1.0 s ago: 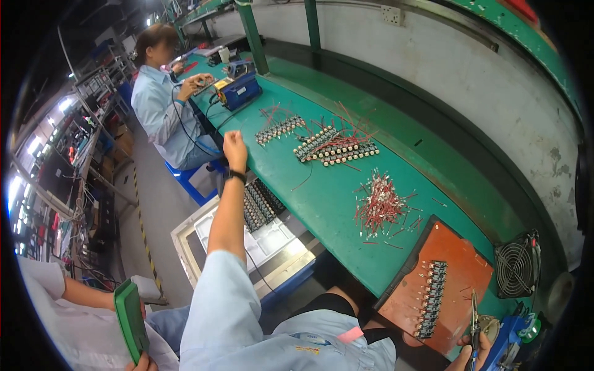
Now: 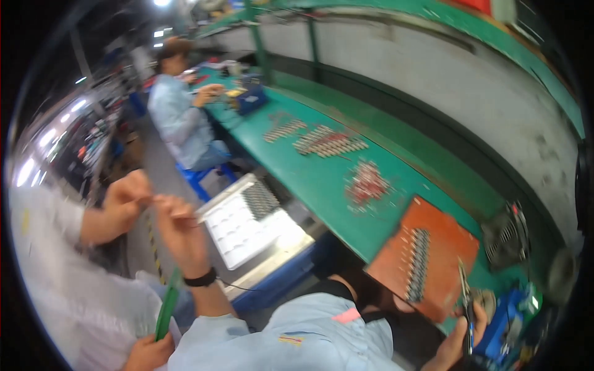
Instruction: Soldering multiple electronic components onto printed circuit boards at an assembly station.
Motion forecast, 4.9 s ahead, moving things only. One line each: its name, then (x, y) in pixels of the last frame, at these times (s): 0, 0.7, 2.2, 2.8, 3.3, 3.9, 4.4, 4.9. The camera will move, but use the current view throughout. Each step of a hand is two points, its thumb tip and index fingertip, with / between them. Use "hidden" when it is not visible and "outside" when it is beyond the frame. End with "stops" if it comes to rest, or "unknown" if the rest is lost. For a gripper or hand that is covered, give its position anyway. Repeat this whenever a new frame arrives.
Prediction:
blue and black soldering iron: (467, 304) (464, 315) (445, 293) (430, 293) (425, 297) (432, 300) (443, 303) (437, 331)
small LED with red wire lead: (153, 198) (312, 229) (409, 297) (409, 306) (407, 311) (408, 308) (405, 300) hidden
left hand: (156, 209)/(155, 201) (301, 219)/(303, 220) (399, 296)/(400, 294) (400, 310)/(407, 302) (395, 312)/(404, 307) (396, 309)/(403, 303) (396, 302)/(401, 296) (401, 288)/(404, 285)
right hand: (462, 320)/(474, 305) (457, 326)/(472, 310) (431, 308)/(445, 292) (412, 308)/(428, 290) (410, 312)/(424, 294) (417, 316)/(431, 299) (431, 316)/(445, 302) (424, 347)/(446, 328)

